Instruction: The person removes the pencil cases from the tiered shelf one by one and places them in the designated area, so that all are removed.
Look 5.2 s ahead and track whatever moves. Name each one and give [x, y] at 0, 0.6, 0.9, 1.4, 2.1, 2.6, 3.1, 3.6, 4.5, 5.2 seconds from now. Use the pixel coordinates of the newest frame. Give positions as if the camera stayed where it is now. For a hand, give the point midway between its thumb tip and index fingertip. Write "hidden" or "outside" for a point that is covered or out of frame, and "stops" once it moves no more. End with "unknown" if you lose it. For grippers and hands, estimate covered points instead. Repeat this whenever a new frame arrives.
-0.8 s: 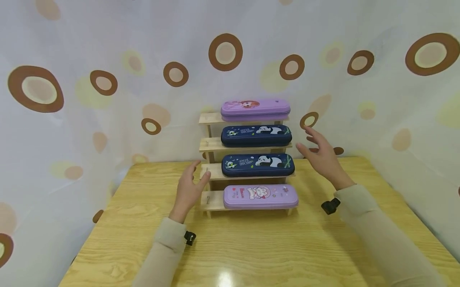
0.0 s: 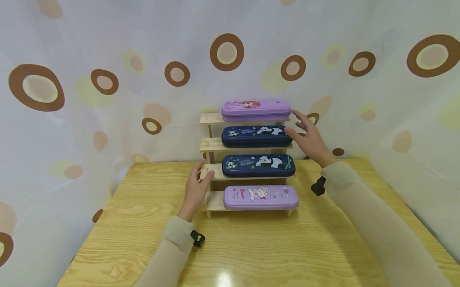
purple pencil case with cartoon girl: [257, 109] [257, 109] [257, 109] [257, 109] [258, 111] [270, 109] [280, 110] [294, 114] [326, 120] [344, 132]
right hand: [292, 121] [288, 110] [286, 105] [282, 103] [279, 110] [291, 109] [303, 110] [318, 113] [352, 121] [372, 135]

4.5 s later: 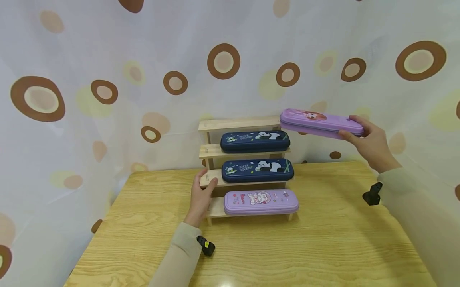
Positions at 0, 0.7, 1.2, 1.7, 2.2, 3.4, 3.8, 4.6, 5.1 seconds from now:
purple pencil case with cartoon girl: [321, 124] [339, 135] [342, 146] [341, 155] [340, 163] [341, 173] stops
right hand: [346, 124] [365, 137] [366, 148] [365, 158] [363, 165] [362, 173] [363, 176] [366, 174] [363, 172]

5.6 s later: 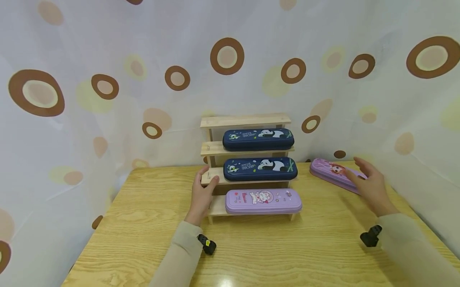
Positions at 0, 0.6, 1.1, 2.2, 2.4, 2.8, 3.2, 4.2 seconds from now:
right hand: [350, 162] [333, 156] [320, 150] [293, 138] [290, 137] [286, 133] [281, 135] [282, 136]

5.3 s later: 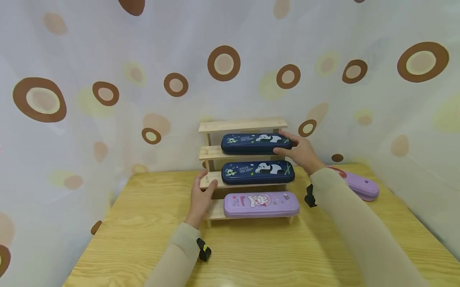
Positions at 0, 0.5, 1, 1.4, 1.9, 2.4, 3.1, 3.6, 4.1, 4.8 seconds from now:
navy panda pencil case: [257, 143] [261, 143] [275, 143] [286, 143] [302, 146] [318, 148] [339, 155] [345, 163] [343, 172] [340, 182]
right hand: [280, 139] [286, 141] [300, 139] [312, 139] [330, 143] [346, 147] [366, 156] [371, 165] [367, 172] [365, 182]

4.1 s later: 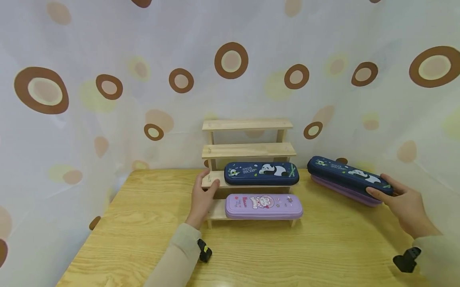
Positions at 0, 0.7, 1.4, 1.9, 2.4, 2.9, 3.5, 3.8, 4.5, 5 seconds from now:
navy panda pencil case: [349, 177] [346, 187] [346, 194] [346, 199] stops
right hand: [374, 178] [371, 187] [372, 197] [372, 203] [371, 201] [363, 195] [350, 188] [341, 184] [319, 177] [308, 174]

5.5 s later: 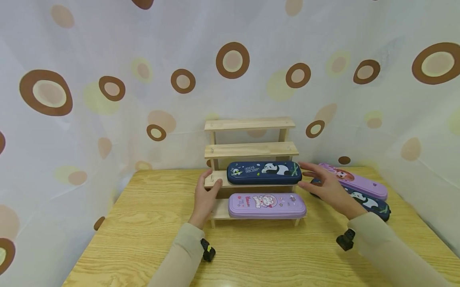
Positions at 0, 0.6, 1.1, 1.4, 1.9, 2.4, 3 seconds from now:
navy panda pencil case: [264, 172] [264, 172] [265, 173] [265, 172] [266, 173] [276, 176] [292, 177]
right hand: [302, 171] [294, 168] [289, 168] [286, 169] [289, 171] [298, 172] [315, 175]

